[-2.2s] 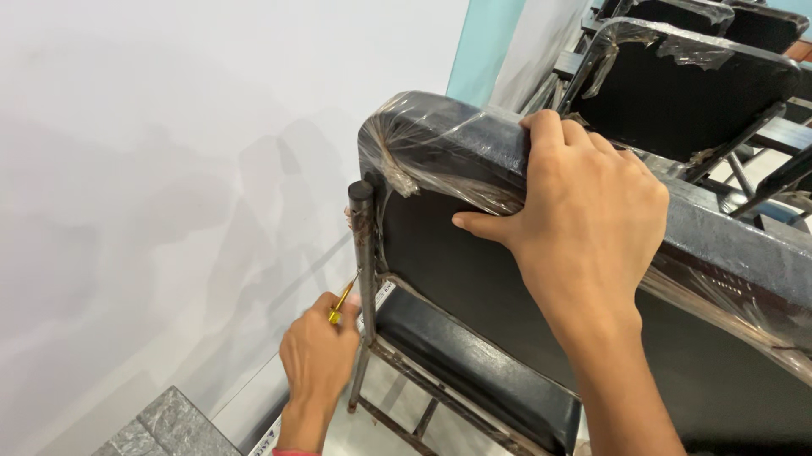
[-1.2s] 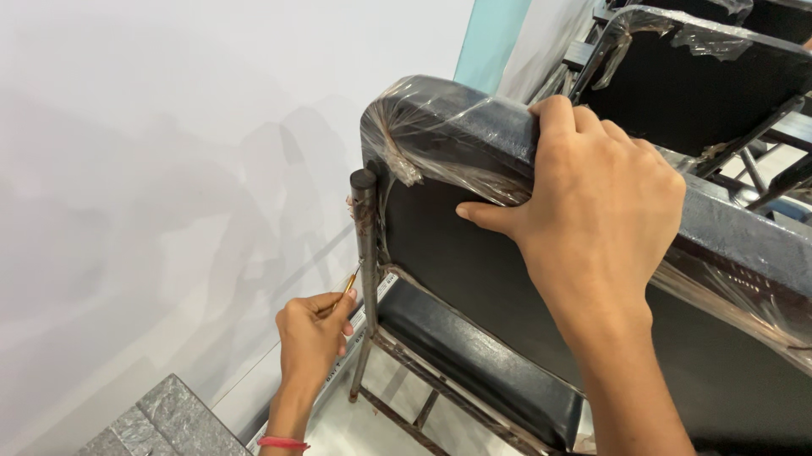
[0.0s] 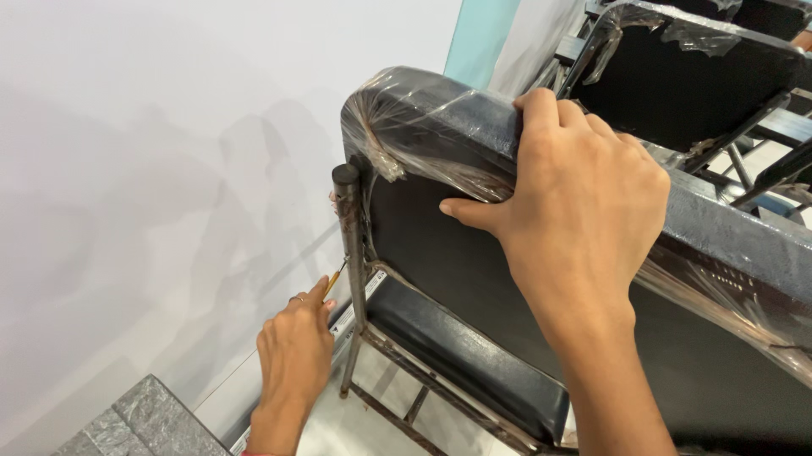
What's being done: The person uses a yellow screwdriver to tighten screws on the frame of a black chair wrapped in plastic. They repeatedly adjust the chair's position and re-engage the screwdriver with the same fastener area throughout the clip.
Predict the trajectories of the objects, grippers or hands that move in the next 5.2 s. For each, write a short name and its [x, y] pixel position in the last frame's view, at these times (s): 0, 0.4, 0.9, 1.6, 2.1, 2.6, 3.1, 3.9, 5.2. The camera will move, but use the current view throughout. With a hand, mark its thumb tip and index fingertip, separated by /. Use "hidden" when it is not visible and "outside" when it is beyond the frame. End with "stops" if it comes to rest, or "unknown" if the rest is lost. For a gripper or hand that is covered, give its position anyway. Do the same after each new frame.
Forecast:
yellow screwdriver: [329, 285] [334, 294] [334, 312] [320, 300] [320, 294] [329, 289] [335, 312] [340, 296] [337, 283]
left hand: [324, 305]/[323, 280] [334, 293]/[348, 288] [327, 290]/[348, 297] [321, 300]/[320, 301] [321, 295]/[321, 298] [324, 294]/[328, 299] [330, 295]/[344, 295] [343, 284]/[362, 307] [336, 286]/[333, 299]

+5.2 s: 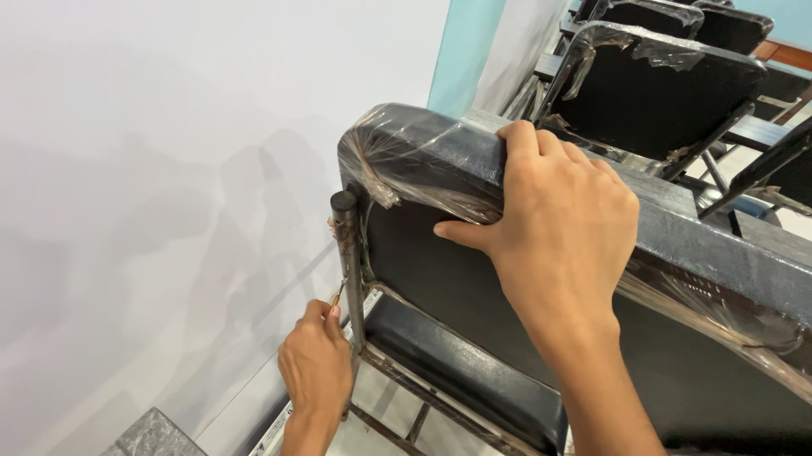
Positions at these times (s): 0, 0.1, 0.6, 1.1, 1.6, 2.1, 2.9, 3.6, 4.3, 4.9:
yellow screwdriver: [334, 304] [334, 303] [345, 344] [330, 306] [323, 310] [335, 345] [319, 316] [322, 305] stops
left hand: [333, 308]/[330, 320] [330, 305]/[331, 315] [341, 314]/[347, 310] [333, 309]/[343, 322] [325, 315]/[315, 322] [345, 306]/[346, 320] [326, 319]/[327, 292] [315, 310]/[319, 303] [318, 315]/[324, 324] [319, 315]/[330, 339]

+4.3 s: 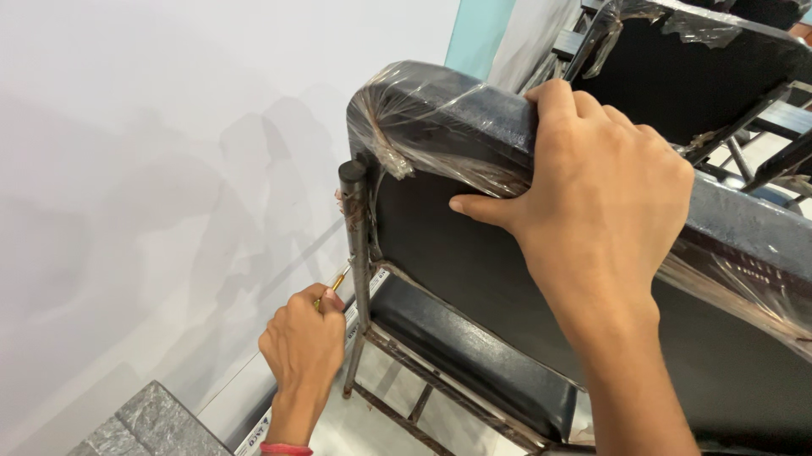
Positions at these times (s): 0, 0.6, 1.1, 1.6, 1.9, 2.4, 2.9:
yellow screwdriver: [331, 289] [332, 290] [330, 290] [327, 320] [335, 321] [330, 292] [338, 297]
left hand: [327, 294]/[333, 303] [328, 294]/[339, 319] [332, 291]/[318, 300] [340, 292]/[338, 309] [339, 290]/[347, 305] [336, 289]/[322, 282] [343, 291]/[339, 311]

